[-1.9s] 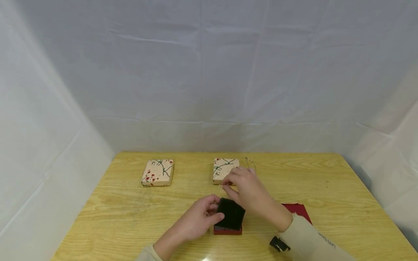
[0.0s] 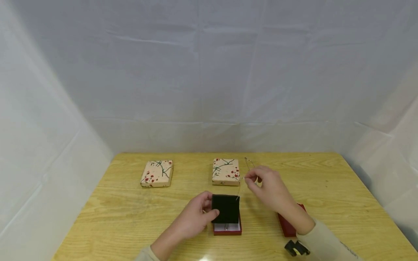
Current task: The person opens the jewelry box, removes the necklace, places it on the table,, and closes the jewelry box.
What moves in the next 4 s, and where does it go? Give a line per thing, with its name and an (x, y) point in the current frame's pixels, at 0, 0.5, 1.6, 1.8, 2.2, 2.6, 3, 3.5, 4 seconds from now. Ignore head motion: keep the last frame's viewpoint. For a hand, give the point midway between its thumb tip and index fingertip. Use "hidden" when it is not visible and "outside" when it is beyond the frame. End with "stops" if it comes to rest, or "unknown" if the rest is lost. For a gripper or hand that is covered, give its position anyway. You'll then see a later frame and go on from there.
thin silver necklace with curved pendant: (244, 181) (244, 180) (241, 176) (243, 174) (249, 168) (256, 162) (265, 159) (275, 149) (269, 134)
right hand: (239, 178) (239, 179) (236, 172) (239, 170) (245, 166) (250, 160) (260, 155) (270, 148) (263, 132)

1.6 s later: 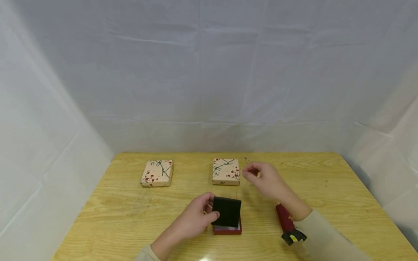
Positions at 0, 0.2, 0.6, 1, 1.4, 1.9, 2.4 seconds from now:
thin silver necklace with curved pendant: (241, 176) (243, 173) (249, 168) (256, 162) (265, 159) (275, 149) (269, 134)
right hand: (236, 172) (239, 170) (245, 166) (250, 160) (260, 155) (270, 148) (263, 132)

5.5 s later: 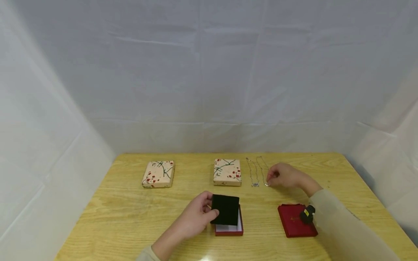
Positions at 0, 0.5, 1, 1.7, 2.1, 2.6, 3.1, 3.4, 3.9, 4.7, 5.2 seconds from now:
black foam insert: (225, 210) (226, 209) (227, 207) (229, 207) (229, 208) (234, 210) (237, 213) (238, 215) (238, 216) (235, 218) (230, 218)
left hand: (212, 201) (212, 201) (213, 199) (214, 197) (215, 198) (213, 199) (215, 206) (214, 211) (214, 215) stops
right hand: (260, 181) (253, 177) (241, 186) (227, 204) (227, 207) (231, 210) (234, 213) (234, 215) (234, 215) (230, 217) (226, 222)

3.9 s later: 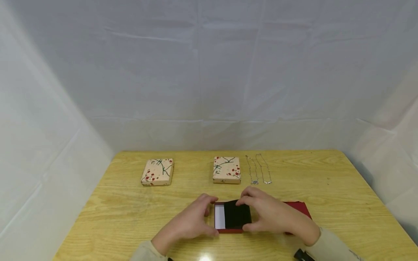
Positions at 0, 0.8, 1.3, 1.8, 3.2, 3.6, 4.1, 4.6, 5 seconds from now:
black foam insert: (237, 214) (234, 215) (229, 216) stops
red box lid with gold lettering: (300, 209) (300, 209) (300, 209) (300, 209) (300, 209) (300, 209) (300, 209) (300, 209) (292, 217)
right hand: (233, 213) (229, 215) (226, 220) (225, 220) (226, 213) (240, 204) (265, 203) (283, 214) (287, 217)

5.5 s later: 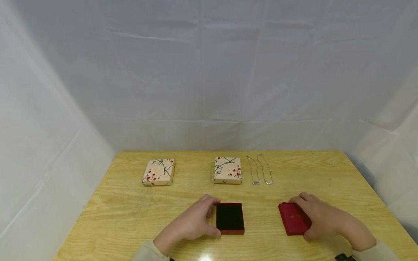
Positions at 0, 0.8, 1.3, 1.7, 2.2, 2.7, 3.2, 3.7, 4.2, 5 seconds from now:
red box lid with gold lettering: (295, 218) (281, 212) (262, 210) (245, 213) (235, 214) (234, 214) (233, 216) (232, 217) (233, 217) (236, 216)
right hand: (287, 217) (268, 209) (249, 208) (235, 210) (228, 212) (226, 213) stops

